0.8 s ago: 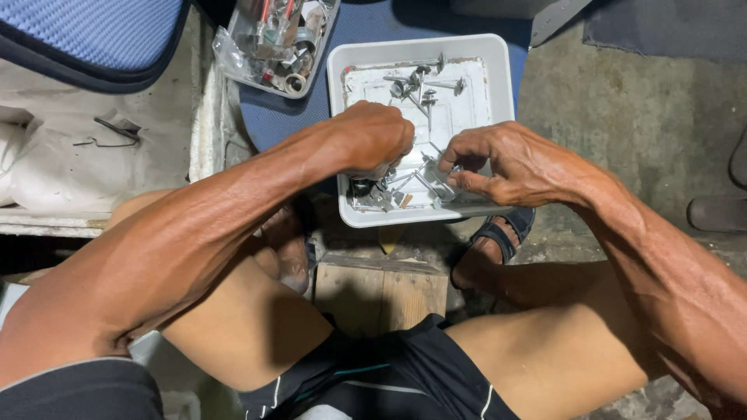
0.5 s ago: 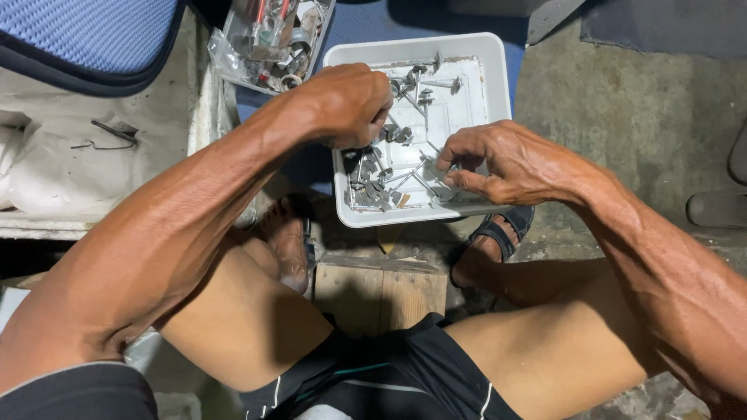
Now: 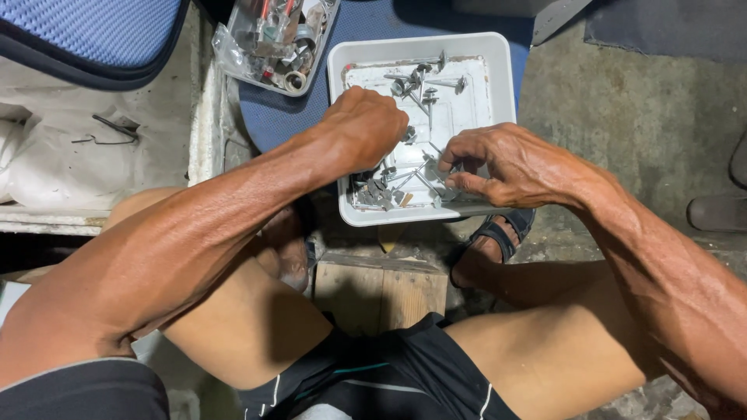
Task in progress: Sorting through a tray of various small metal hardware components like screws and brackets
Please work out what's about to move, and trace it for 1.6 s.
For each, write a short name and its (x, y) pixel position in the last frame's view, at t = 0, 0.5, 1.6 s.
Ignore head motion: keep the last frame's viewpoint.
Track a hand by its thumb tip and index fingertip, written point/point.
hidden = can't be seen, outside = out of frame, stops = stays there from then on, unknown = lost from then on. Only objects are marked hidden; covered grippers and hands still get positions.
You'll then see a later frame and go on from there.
silver roofing nail: (438, 150) (438, 151) (426, 130)
left hand: (373, 141)/(376, 150) (373, 146)/(377, 155) (407, 128)/(398, 118)
right hand: (452, 177)/(449, 176) (451, 178)/(447, 178) (444, 155)/(436, 155)

